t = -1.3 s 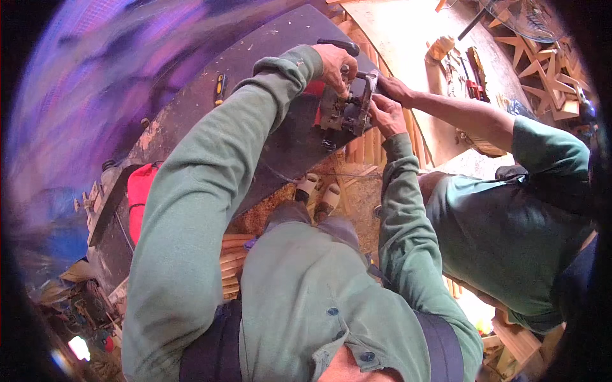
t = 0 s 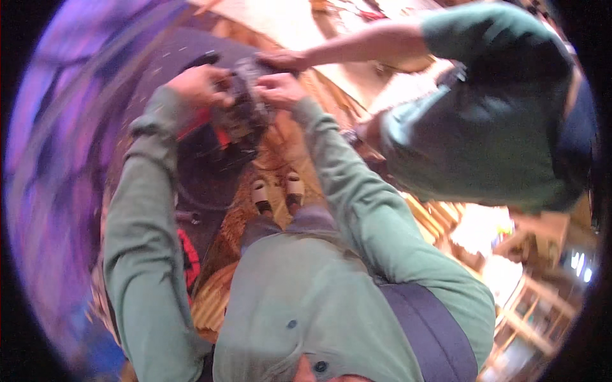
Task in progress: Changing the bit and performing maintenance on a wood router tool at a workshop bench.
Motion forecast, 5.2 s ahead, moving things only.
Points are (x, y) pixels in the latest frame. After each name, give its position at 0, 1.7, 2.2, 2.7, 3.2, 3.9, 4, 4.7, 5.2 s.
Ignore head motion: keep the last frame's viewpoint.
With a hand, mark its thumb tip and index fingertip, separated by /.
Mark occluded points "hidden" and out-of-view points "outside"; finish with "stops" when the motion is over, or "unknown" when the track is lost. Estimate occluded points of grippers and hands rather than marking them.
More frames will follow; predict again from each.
red and black plunge router: (228, 117) (241, 121) stops
left hand: (226, 103)/(228, 90) (240, 101)/(237, 87) stops
right hand: (255, 92)/(255, 94) (267, 86)/(265, 89) (265, 88)/(263, 90) (263, 90)/(262, 90) (263, 91)/(262, 95) (266, 85)/(266, 92) (267, 89)/(265, 91) (265, 91)/(261, 88) (266, 86)/(264, 92)

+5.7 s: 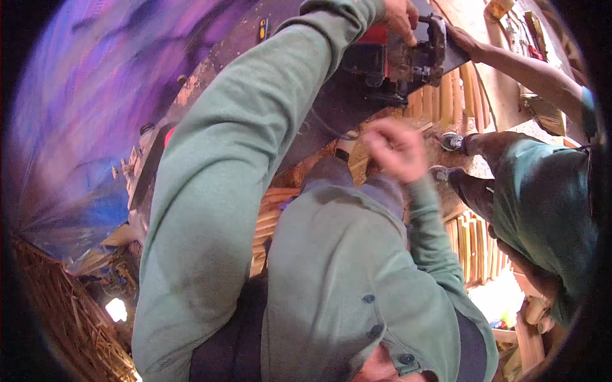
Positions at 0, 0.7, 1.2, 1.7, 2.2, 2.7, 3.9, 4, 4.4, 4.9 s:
red and black plunge router: (392, 57) (404, 59) (411, 62) (410, 61) (412, 63) (415, 61) (408, 65) stops
metal combination wrench: (303, 127) (340, 153) (366, 173) (422, 117) (429, 109) (431, 102) outside outside (456, 6) (437, 53)
left hand: (409, 45)/(407, 31) (416, 48)/(415, 34) (419, 46)/(416, 32) (422, 46)/(419, 32) (422, 45)/(420, 33) (423, 45)/(420, 31) (420, 51)/(418, 34) stops
right hand: (373, 137)/(371, 128) (294, 127)/(299, 116) (370, 218)/(380, 216) (421, 168)/(419, 170) (431, 150)/(427, 152) (434, 138)/(444, 130) outside outside outside (459, 71)/(462, 71)

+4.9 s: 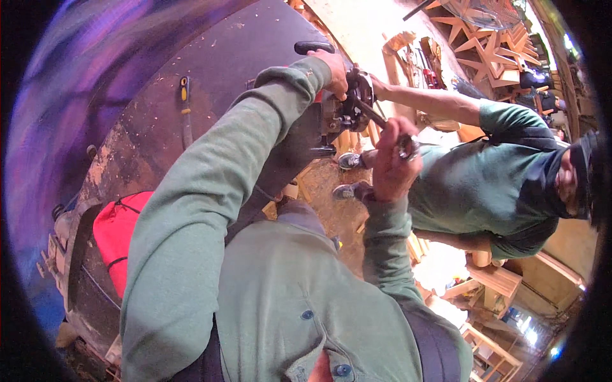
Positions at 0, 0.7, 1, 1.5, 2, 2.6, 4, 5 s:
metal combination wrench: (377, 118) (363, 45) (377, 82) (373, 62) (352, 47) (348, 48) (360, 59) (379, 111)
right hand: (390, 127)/(390, 125) (362, 18)/(369, 29) (385, 66)/(388, 69) (374, 41)/(378, 49) (346, 19)/(355, 30) (339, 17)/(345, 24) (359, 31)/(364, 32) (388, 109)/(386, 106)

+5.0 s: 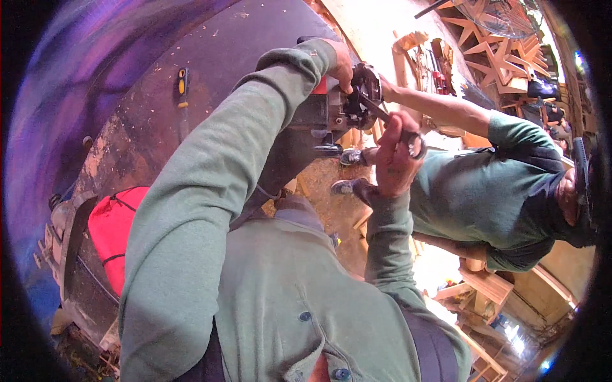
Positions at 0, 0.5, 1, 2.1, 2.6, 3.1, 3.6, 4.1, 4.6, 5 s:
red and black plunge router: (325, 108) (331, 111) (329, 107) (325, 107) (323, 104) (319, 92) (313, 97) (305, 86) (294, 89) (301, 87)
metal combination wrench: (384, 116) (362, 51) (387, 53) (384, 125) (398, 104) (384, 66) (366, 47) (353, 35) (339, 54) (346, 28)
left hand: (342, 93)/(340, 79) (343, 96)/(337, 79) (342, 94)/(338, 81) (343, 93)/(339, 80) (340, 90)/(335, 77) (338, 79)/(335, 71) (341, 76)/(337, 69) (340, 118)/(339, 71) (347, 109)/(349, 71) (342, 110)/(342, 74)
right hand: (394, 115)/(392, 111) (358, 15)/(361, 25) (388, 14)/(392, 23) (395, 130)/(395, 131) (382, 82)/(386, 89) (382, 23)/(394, 23) outside outside (330, 7)/(334, 17) outside

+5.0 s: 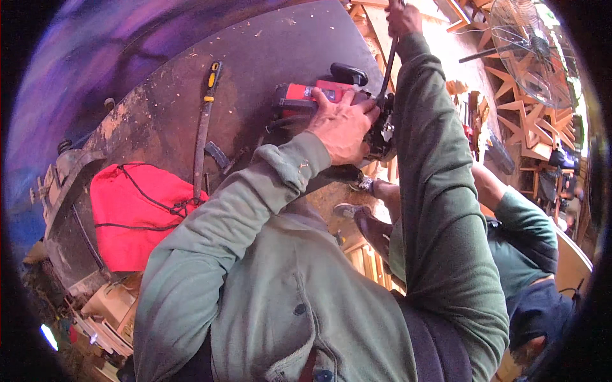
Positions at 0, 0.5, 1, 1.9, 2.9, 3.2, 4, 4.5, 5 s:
metal combination wrench: (390, 61) (421, 103) (415, 138) (402, 87) (382, 81) (385, 77) (413, 104) (400, 133) (406, 130)
right hand: outside/(385, 8) (465, 58)/(452, 61) (444, 119)/(438, 118) (414, 21)/(426, 14) (378, 19)/(377, 33) (376, 20)/(379, 34) (484, 53)/(446, 71) (464, 121)/(433, 137) (464, 105)/(433, 118)

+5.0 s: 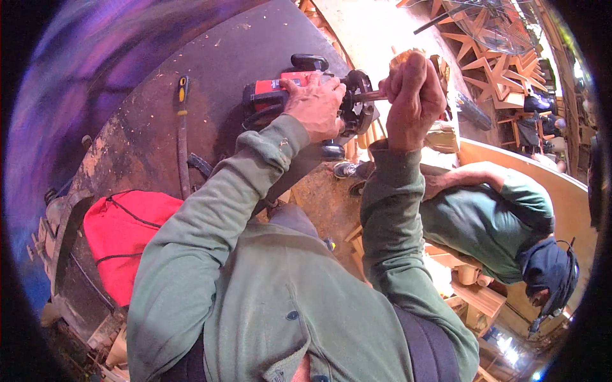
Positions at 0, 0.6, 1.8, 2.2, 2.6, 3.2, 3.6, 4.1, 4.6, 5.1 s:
red and black plunge router: (306, 100) (305, 98) (305, 100) (303, 100) (306, 97) (309, 106) (310, 112) (312, 114) (308, 112) (313, 112)
metal combination wrench: (375, 95) (377, 87) (370, 63) (367, 57) (378, 57) (357, 189) (320, 172) (298, 169) (302, 173) (288, 171)
left hand: (338, 124)/(340, 88) (339, 120)/(341, 83) (341, 121)/(341, 83) (338, 122)/(339, 85) (341, 117)/(341, 80) (332, 136)/(341, 96) (323, 139)/(327, 90) (332, 137)/(332, 89) (338, 141)/(332, 92) (333, 121)/(325, 86)
right hand: (422, 60)/(398, 79) (417, 31)/(392, 63) outside/(378, 20) outside/(371, 6) outside (434, 169)/(416, 189) (376, 160)/(363, 174) (327, 158)/(314, 159) (341, 168)/(328, 167) (321, 166)/(318, 160)

